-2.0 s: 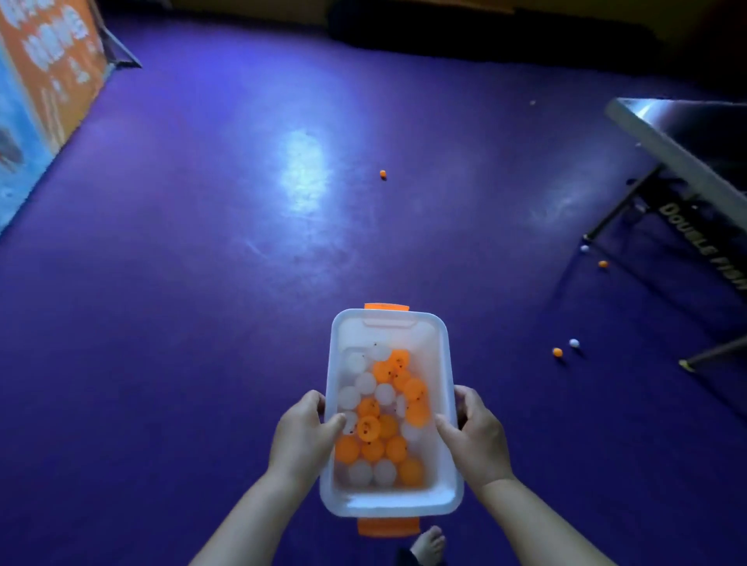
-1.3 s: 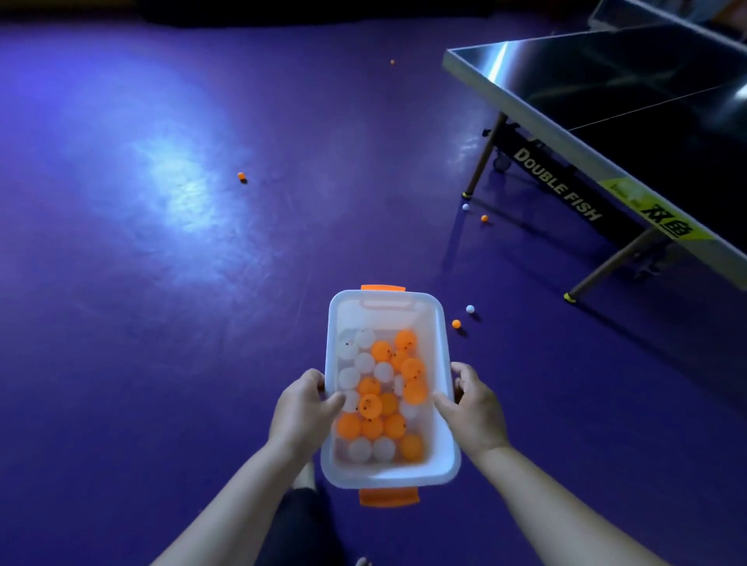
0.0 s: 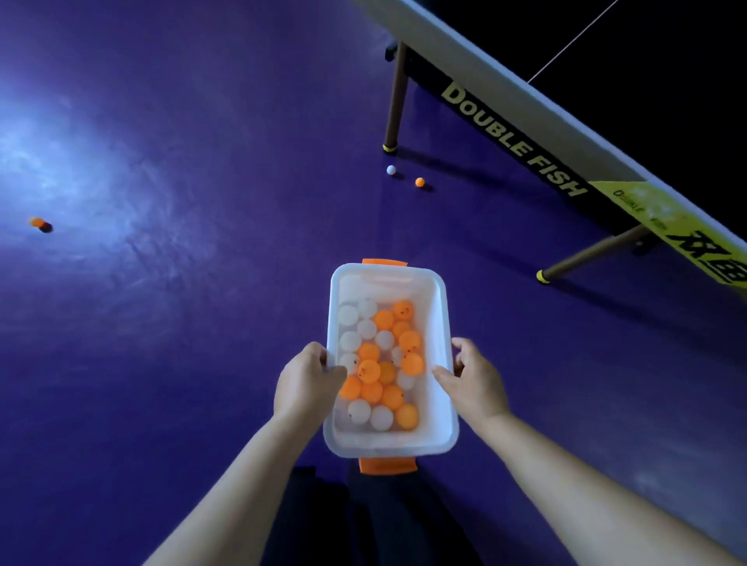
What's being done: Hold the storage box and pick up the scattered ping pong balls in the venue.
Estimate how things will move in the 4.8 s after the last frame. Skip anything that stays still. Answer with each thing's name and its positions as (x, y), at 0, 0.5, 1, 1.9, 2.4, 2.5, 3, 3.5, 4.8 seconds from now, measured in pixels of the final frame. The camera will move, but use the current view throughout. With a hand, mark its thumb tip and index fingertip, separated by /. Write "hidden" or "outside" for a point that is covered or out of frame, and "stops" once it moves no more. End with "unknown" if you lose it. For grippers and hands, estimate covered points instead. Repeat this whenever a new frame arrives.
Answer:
clear plastic storage box with orange latches: (390, 361) (363, 308) (361, 306) (357, 300) (348, 273) (342, 262) (315, 204) (333, 183) (326, 171)
orange ping pong ball: (411, 371) (411, 371) (411, 371) (380, 313) (359, 276) (340, 264) (313, 207) (332, 188) (327, 177)
white ping pong ball: (424, 341) (424, 341) (424, 341) (419, 331) (347, 269) (337, 252) (312, 185) (323, 170) (320, 163)
white ping pong ball: (391, 170) (391, 170) (391, 170) (391, 170) (391, 170) (391, 170) (391, 170) (391, 170) (374, 165)
left hand: (336, 369)/(325, 373) (334, 309)/(332, 314) (342, 309)/(341, 309) (342, 302)/(339, 299) (328, 279)/(324, 281) (322, 270)/(317, 273) (297, 214)/(292, 217) (322, 194)/(319, 197) (317, 182)/(316, 184)
right hand: (435, 366)/(446, 342) (416, 329)/(421, 334) (400, 362)/(413, 360) (412, 327)/(420, 331) (355, 268)/(370, 259) (362, 255)/(376, 244) (381, 195)/(386, 186) (404, 174)/(405, 172) (367, 162)/(371, 164)

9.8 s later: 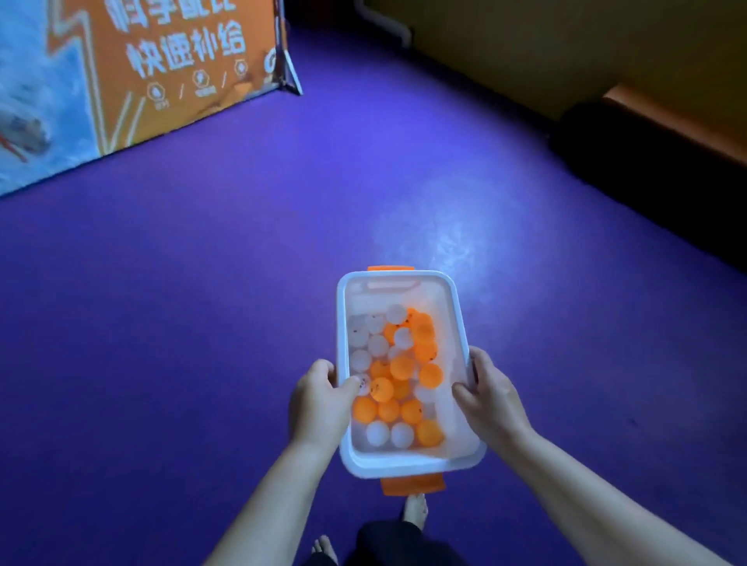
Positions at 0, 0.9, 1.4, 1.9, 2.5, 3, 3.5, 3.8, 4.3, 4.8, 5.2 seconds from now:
clear plastic storage box with orange latches: (407, 375) (716, 344) outside outside outside outside outside outside outside outside outside
left hand: (353, 375)/(333, 387) (665, 322)/(655, 322) (744, 279)/(741, 269) outside outside outside outside outside outside outside outside
right hand: (460, 387)/(458, 361) outside outside outside outside outside outside outside outside outside outside

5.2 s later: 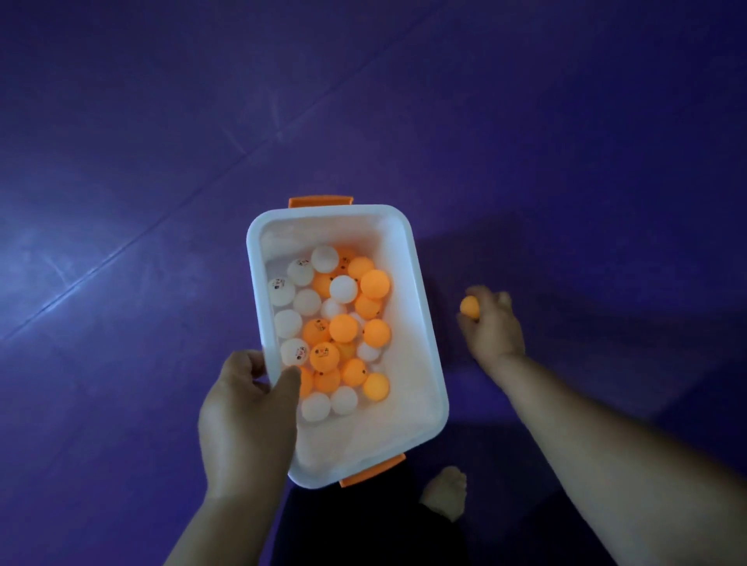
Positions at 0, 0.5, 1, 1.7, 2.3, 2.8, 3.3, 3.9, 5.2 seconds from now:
clear plastic storage box with orange latches: (347, 342) outside hidden hidden outside outside outside hidden hidden
orange ping pong ball: (470, 307) (683, 267) hidden hidden hidden hidden hidden hidden hidden
left hand: (291, 361)/(279, 361) (651, 248)/(593, 276) unknown
right hand: (466, 315)/(469, 291) outside unknown

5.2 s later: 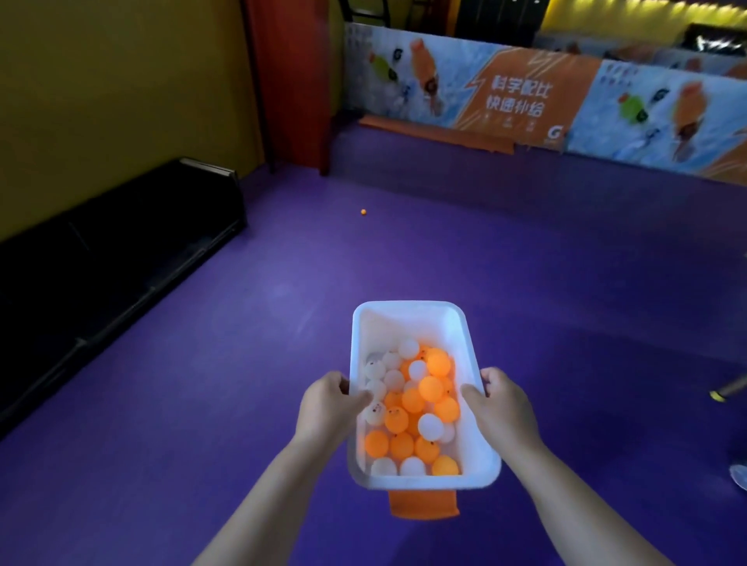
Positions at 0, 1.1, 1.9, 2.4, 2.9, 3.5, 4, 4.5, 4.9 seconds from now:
clear plastic storage box with orange latches: (420, 396) (403, 224) (388, 149) (373, 126) (370, 113) (382, 132) (384, 184) (386, 202) (387, 186)
white ping pong ball: (431, 427) (410, 233) (391, 155) (377, 131) (372, 117) (383, 134) (385, 186) (385, 204) (386, 189)
orange ping pong ball: (363, 211) (363, 211) (363, 211) (363, 211) (363, 211) (363, 211) (363, 211) (363, 211) (378, 173)
left hand: (365, 392)/(348, 399) (378, 227)/(370, 228) (370, 148)/(364, 146) (358, 126)/(354, 125) (357, 111)/(353, 109) (370, 130)/(368, 131) (361, 188)/(359, 189) (361, 209)/(364, 210) (380, 171)/(378, 173)
right hand: (466, 383)/(470, 385) (423, 219)/(425, 219) (404, 151)/(406, 152) (386, 126)/(388, 127) (381, 116)/(385, 118) (393, 134)/(395, 134) (393, 182)/(394, 182) (393, 201)/(394, 201) (393, 186)/(394, 185)

